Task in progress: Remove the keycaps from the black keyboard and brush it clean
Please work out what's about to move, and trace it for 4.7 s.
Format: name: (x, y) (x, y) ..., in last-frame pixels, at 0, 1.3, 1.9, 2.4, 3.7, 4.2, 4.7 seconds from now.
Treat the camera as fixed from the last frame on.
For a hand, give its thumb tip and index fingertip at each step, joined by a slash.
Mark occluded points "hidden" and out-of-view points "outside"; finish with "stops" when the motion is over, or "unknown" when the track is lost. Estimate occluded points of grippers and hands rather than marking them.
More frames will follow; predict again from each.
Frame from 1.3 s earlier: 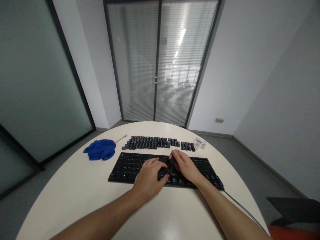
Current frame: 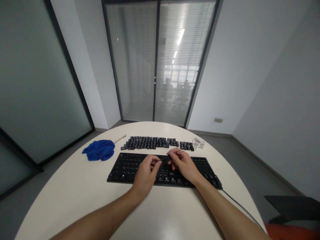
wire keycap puller: (169, 158) (170, 157) (170, 157) (170, 158) (182, 155) (186, 160) (187, 163)
small black keycap: (161, 162) (160, 165) (154, 156) (160, 146) (158, 149) stops
left hand: (160, 161)/(161, 162) (157, 169)/(161, 166) (155, 158)/(158, 155) (159, 149)/(163, 145) (168, 175)/(169, 167) stops
right hand: (169, 152)/(168, 156) (172, 149)/(172, 154) (171, 149)/(171, 155) (172, 150)/(171, 156) (182, 145)/(180, 151) (181, 150)/(186, 160) (180, 158)/(189, 164)

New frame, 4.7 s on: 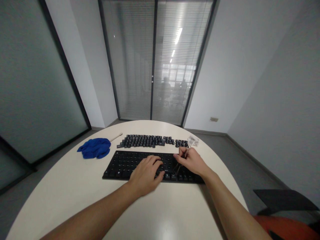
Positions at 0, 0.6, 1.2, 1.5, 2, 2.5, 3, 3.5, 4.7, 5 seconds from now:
wire keycap puller: (181, 159) (182, 159) (182, 160) (183, 158) (182, 160) (181, 160) (180, 161) (177, 160) (174, 159) (173, 159)
left hand: (163, 172)/(164, 165) (166, 179)/(165, 166) (165, 176)/(162, 164) stops
right hand: (174, 155)/(182, 160) (173, 160)/(182, 162) (176, 152)/(180, 157) (180, 147)/(182, 157) (177, 152)/(184, 158) (176, 156)/(184, 158) (179, 164)/(179, 159) (175, 165)/(176, 161) (170, 165)/(170, 159) (169, 165)/(170, 159)

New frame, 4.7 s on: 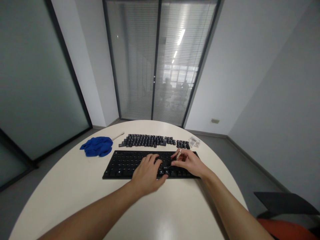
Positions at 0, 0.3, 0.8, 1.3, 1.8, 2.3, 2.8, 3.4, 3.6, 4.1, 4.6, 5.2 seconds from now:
left hand: (166, 175)/(163, 164) (165, 175)/(163, 163) (165, 175)/(164, 164) (166, 175)/(167, 166) (166, 176)/(166, 165) (162, 167)/(165, 165) (164, 168)/(166, 166) (165, 168)/(166, 167) (164, 168)/(166, 166) (165, 168)/(165, 167) (166, 167)/(166, 166) (162, 164)/(164, 163)
right hand: (171, 165)/(172, 159) (171, 165)/(171, 159) (170, 164)/(170, 158) (170, 163)/(169, 159) (166, 167)/(167, 163) (167, 162)/(164, 158) (168, 160)/(164, 156) (168, 156)/(167, 159) (169, 154)/(168, 157) (170, 153)/(170, 158) (173, 150)/(173, 156) (170, 153)/(170, 157)

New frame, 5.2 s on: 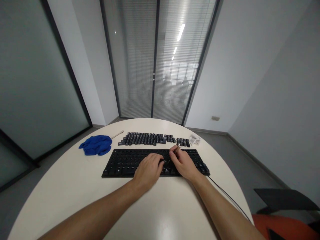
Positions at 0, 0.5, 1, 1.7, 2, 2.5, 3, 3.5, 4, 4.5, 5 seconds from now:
wire keycap puller: (173, 155) (179, 152) (179, 155) (178, 154) (177, 155) (172, 146) (170, 143) (167, 142) (184, 148) (186, 151) (188, 154)
long black keycap: (165, 161) (164, 156) (163, 157) (164, 154) (164, 155) (164, 146) (161, 145) stops
left hand: (162, 162)/(164, 161) (158, 158)/(159, 156) (158, 159)/(160, 157) (158, 156)/(159, 152) (158, 156)/(160, 153) (160, 165)/(160, 165) (160, 165)/(160, 166) (160, 165)/(160, 166) (167, 171)/(166, 160) stops
right hand: (170, 151)/(170, 155) (180, 146)/(177, 150) (176, 146)/(176, 153) (169, 155)/(169, 151) (167, 157)/(166, 154) (169, 147)/(169, 145) (165, 146)/(167, 143) (163, 146)/(164, 141) (185, 137)/(180, 144) (182, 144)/(184, 153) (186, 140)/(184, 154)

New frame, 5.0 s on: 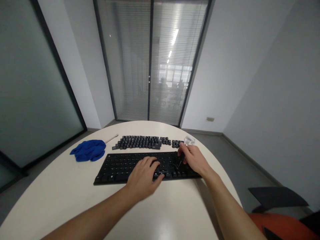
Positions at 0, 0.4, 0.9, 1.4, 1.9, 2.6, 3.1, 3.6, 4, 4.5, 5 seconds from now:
wire keycap puller: (182, 156) (181, 157) (181, 158) (183, 157) (182, 156) (181, 154) (172, 153) (167, 156) stops
small black keycap: (178, 168) (178, 168) (178, 168) (178, 168) (178, 168) (177, 168) (163, 167) (157, 162) (157, 163) stops
left hand: (162, 174)/(161, 164) (162, 174)/(161, 164) (162, 174)/(161, 164) (162, 175)/(161, 164) (162, 174)/(161, 165) (162, 175)/(161, 165) (161, 171)/(160, 163) (157, 166)/(157, 160) (156, 168)/(158, 161) stops
right hand: (180, 142)/(178, 156) (178, 145)/(177, 159) (175, 152)/(177, 163) (175, 160)/(176, 163) (174, 160)/(176, 163) (174, 157)/(177, 161) (166, 153)/(166, 156) (159, 158)/(156, 158) (159, 157)/(157, 159) (160, 156)/(159, 158) (161, 155)/(159, 157)

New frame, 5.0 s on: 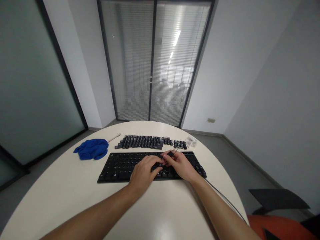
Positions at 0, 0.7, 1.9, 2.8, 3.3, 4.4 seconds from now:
wire keycap puller: (170, 155) (171, 159) (171, 166) (174, 149) (173, 144) (176, 139)
small black keycap: (161, 164) (159, 163) (160, 164) (170, 150) (168, 146) (167, 146)
left hand: (160, 168)/(163, 163) (161, 167)/(157, 162) (156, 166)/(158, 162) (156, 166)/(159, 162) (153, 168)/(159, 165) (160, 168)/(159, 169)
right hand: (164, 155)/(161, 157) (164, 159)/(162, 160) (162, 165)/(159, 162) (172, 152)/(173, 150) (170, 146)/(171, 145) (172, 139)/(175, 143)

